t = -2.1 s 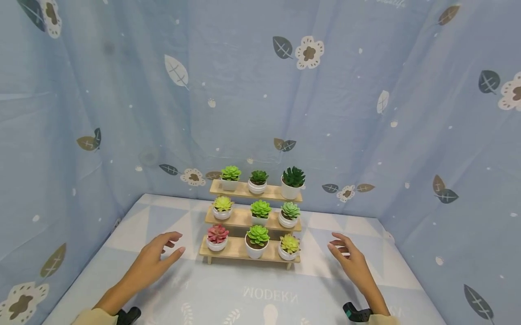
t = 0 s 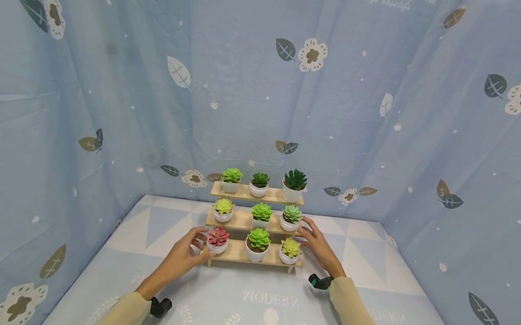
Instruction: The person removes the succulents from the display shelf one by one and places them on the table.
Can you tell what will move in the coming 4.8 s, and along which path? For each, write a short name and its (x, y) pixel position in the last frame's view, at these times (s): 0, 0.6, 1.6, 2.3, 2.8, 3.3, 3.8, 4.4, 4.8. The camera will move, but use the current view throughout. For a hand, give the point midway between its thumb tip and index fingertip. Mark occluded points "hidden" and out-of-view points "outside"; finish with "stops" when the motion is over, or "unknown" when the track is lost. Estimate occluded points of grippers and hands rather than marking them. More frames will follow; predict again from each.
red succulent in white pot: (218, 240) (217, 241) (218, 240) (218, 241) (214, 240) (202, 243) (186, 249) (170, 255) (159, 261)
left hand: (210, 240) (214, 239) (217, 239) (218, 241) (214, 239) (203, 241) (185, 247) (170, 253) (158, 261)

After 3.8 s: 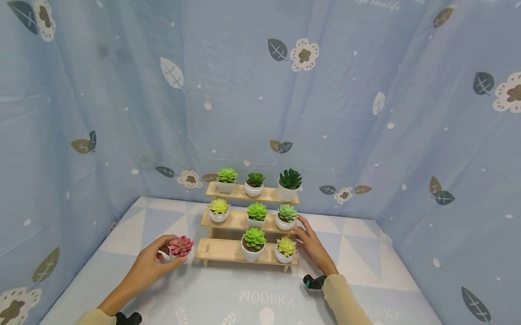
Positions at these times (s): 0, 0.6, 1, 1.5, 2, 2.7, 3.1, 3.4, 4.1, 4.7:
red succulent in white pot: (181, 249) (165, 256) (154, 262) (143, 270) (140, 269) (147, 266) stops
left hand: (181, 247) (165, 254) (153, 262) (143, 270) (138, 269) (146, 266) (146, 267) (146, 266) (155, 249) (184, 240)

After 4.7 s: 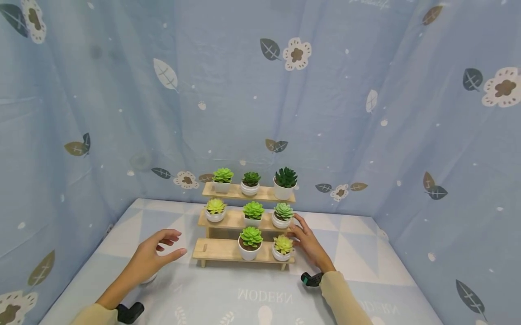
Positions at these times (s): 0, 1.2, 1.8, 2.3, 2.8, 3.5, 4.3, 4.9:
bright green succulent in round white pot: (250, 243) (250, 243) (250, 243) (251, 243) (250, 243) (250, 244) (241, 244) (230, 245)
left hand: (181, 240) (231, 245) (241, 243) (245, 243) (247, 242) (248, 242) (241, 243) (229, 244)

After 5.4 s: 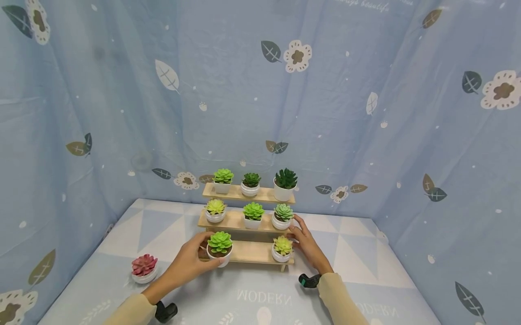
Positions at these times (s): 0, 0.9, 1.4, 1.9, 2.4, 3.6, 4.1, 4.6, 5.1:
bright green succulent in round white pot: (219, 248) (197, 252) (184, 255) (179, 262) (176, 265) (176, 266) stops
left hand: (219, 246) (196, 250) (183, 255) (177, 262) (174, 264) (174, 268) (177, 254) (199, 247) (219, 248)

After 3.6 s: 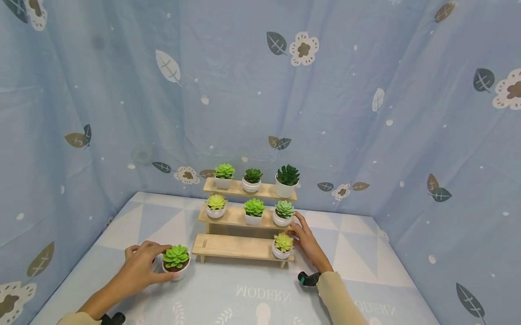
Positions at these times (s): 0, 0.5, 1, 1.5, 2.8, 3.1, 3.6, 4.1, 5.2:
left hand: (173, 263) (177, 249) (199, 242) (219, 244) (262, 246) (267, 245) (272, 245) (278, 246) (283, 246)

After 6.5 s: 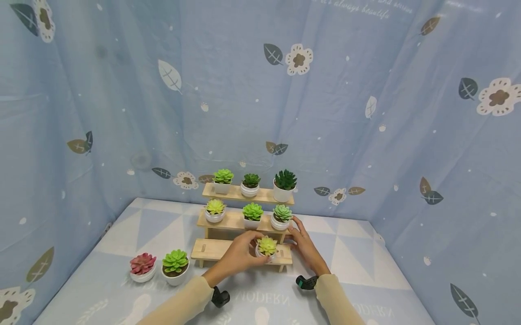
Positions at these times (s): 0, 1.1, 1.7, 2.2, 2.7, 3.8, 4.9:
yellow-green succulent in white pot: (266, 248) (249, 252) (239, 255) (231, 260) (223, 264) (222, 270) (222, 275)
left hand: (266, 249) (249, 252) (239, 255) (231, 257) (222, 263) (221, 270) (222, 275)

